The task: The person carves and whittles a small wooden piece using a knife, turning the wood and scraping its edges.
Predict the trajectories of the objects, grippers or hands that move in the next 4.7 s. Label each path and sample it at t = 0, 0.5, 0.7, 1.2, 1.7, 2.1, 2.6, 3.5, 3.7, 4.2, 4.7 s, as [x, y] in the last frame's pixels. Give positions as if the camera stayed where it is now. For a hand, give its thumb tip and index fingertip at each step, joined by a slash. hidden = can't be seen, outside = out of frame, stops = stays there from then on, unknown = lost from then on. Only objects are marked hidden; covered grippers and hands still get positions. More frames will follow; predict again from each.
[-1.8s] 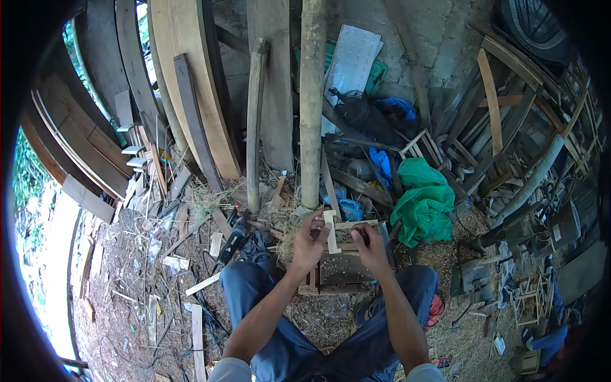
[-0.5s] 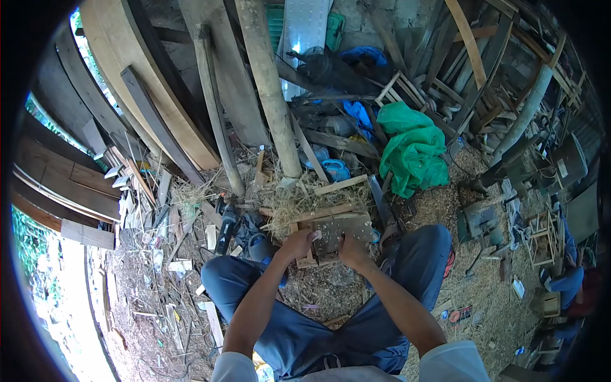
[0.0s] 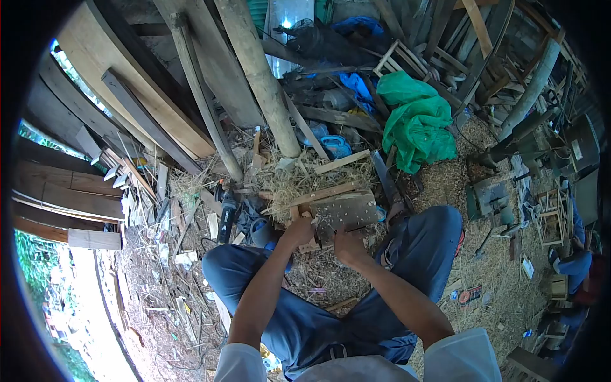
dark-handled knife: [336, 233] [327, 234] [325, 232] [322, 223] [328, 231] [328, 228] [326, 222] [326, 236] [324, 229] [325, 241] [321, 236]
right hand: [337, 240]/[343, 233] [335, 242]/[337, 234] [333, 237]/[334, 230] [324, 226]/[327, 219] [338, 237]/[340, 231] [337, 236]/[338, 231] [330, 225]/[333, 221] [336, 235]/[337, 231] [335, 231]/[337, 226] [335, 241]/[340, 234] [327, 235]/[330, 227]

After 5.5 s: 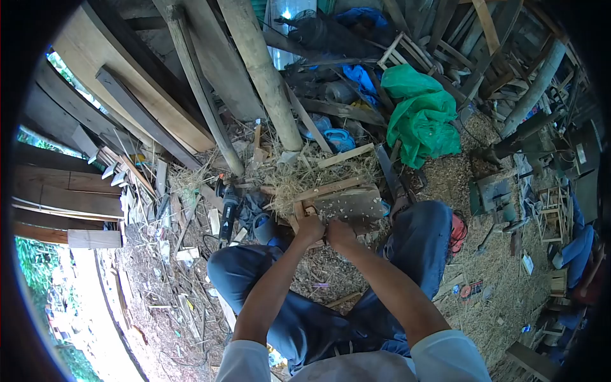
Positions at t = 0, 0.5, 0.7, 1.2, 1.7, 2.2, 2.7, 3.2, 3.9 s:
small pale notched wooden piece: [314, 216] [314, 215] [314, 217] [314, 218] [313, 219] [314, 219] [314, 218] [307, 205] [296, 218]
dark-handled knife: [326, 232] [326, 221] [330, 223] [331, 232] [329, 227] [331, 222] [332, 219] [344, 175] [344, 187]
left hand: [322, 224]/[316, 227] [319, 228]/[316, 228] [315, 223]/[312, 218] [319, 229]/[316, 229] [320, 228]/[318, 228] [320, 220]/[318, 219] [317, 229]/[315, 226] [300, 196]/[316, 210] [285, 198]/[305, 218]
right hand: [331, 231]/[334, 226] [334, 223]/[334, 217] [341, 227]/[342, 219] [342, 236]/[344, 229] [336, 230]/[338, 223] [335, 230]/[339, 226] [337, 225]/[340, 218] [333, 181]/[336, 178] [326, 184]/[344, 195]

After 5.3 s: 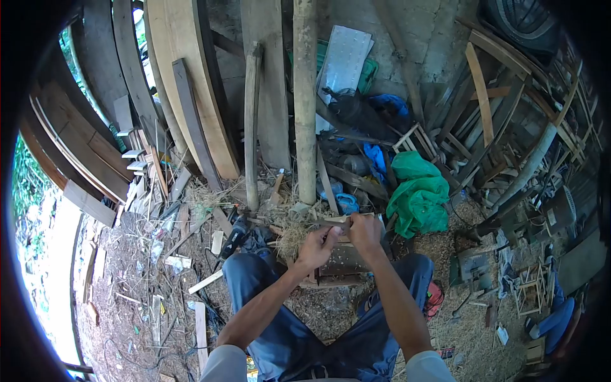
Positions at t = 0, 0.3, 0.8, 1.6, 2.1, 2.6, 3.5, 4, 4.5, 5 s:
small pale notched wooden piece: [332, 235] [331, 231] [328, 237] [320, 260] stops
dark-handled knife: [343, 223] [340, 221] [352, 235] [329, 269] [324, 272] [324, 268] [340, 266] [339, 274] [340, 281] [337, 273]
left hand: [338, 229]/[338, 231] [333, 227]/[338, 236] [331, 242]/[326, 236] [319, 265]/[315, 255] [320, 268]/[316, 264] [320, 266]/[317, 260] [324, 266]/[319, 253] [321, 267]/[319, 264] stops
right hand: [352, 222]/[351, 221] [347, 226]/[347, 225] [350, 243]/[355, 242] [331, 270]/[336, 270] [327, 277]/[332, 276] [329, 276]/[331, 273] [339, 268]/[344, 265] [338, 276]/[341, 274] [342, 286]/[339, 293] [337, 278]/[342, 277]

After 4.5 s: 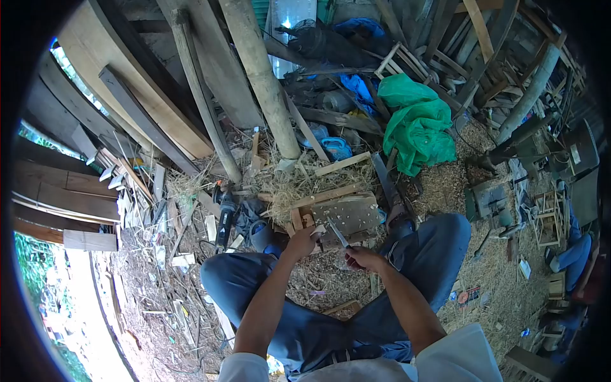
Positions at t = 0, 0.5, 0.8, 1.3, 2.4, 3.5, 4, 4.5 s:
dark-handled knife: [346, 244] [338, 239] [335, 238] stops
right hand: [348, 250]/[347, 258] [340, 245]/[345, 243] [342, 248]/[344, 243] [334, 241]/[337, 237] [340, 250]/[343, 239] [345, 245]/[345, 239] [337, 236]/[340, 232] [338, 249]/[343, 238]

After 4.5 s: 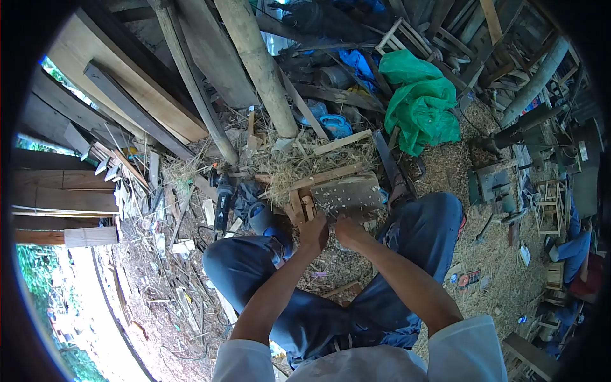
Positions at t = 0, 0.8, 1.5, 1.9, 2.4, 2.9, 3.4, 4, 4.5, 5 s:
left hand: [321, 226]/[320, 218] [320, 220]/[319, 218] [325, 219]/[322, 216] [324, 223]/[319, 214] [322, 209]/[310, 200] [321, 215]/[315, 209] [319, 212]/[319, 211] [323, 224]/[317, 216] [319, 217]/[316, 214] [322, 214]/[318, 208]
right hand: [340, 233]/[344, 221] [335, 229]/[338, 221] [338, 228]/[343, 217] [339, 230]/[343, 222] [334, 228]/[338, 222] [333, 219]/[335, 217] [331, 224]/[336, 219] [334, 229]/[338, 220] [334, 226]/[337, 217] [335, 218]/[336, 213]

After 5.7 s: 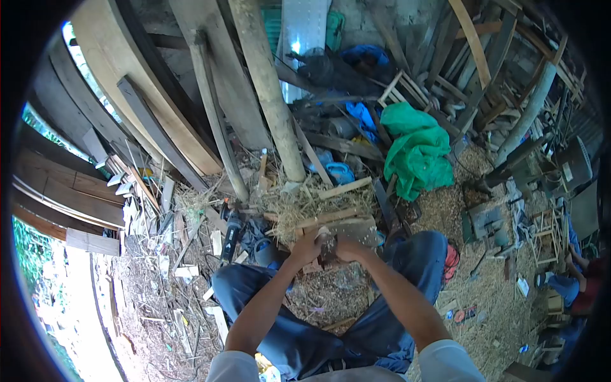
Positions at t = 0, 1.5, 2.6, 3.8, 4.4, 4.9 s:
small pale notched wooden piece: [322, 234] [314, 195] [291, 215] [318, 205] [312, 206] [318, 204]
dark-handled knife: [333, 244] [350, 176] [335, 195] [326, 208] [372, 172] [344, 208]
left hand: [323, 236]/[320, 233] [311, 198]/[321, 204] [275, 198]/[297, 206] [319, 215]/[321, 202] [312, 211]/[317, 204] [320, 215]/[317, 205]
right hand: [336, 245]/[340, 240] [342, 191]/[340, 191] [331, 201]/[329, 187] [332, 212]/[336, 199] [366, 173]/[370, 175] [344, 207]/[350, 203]

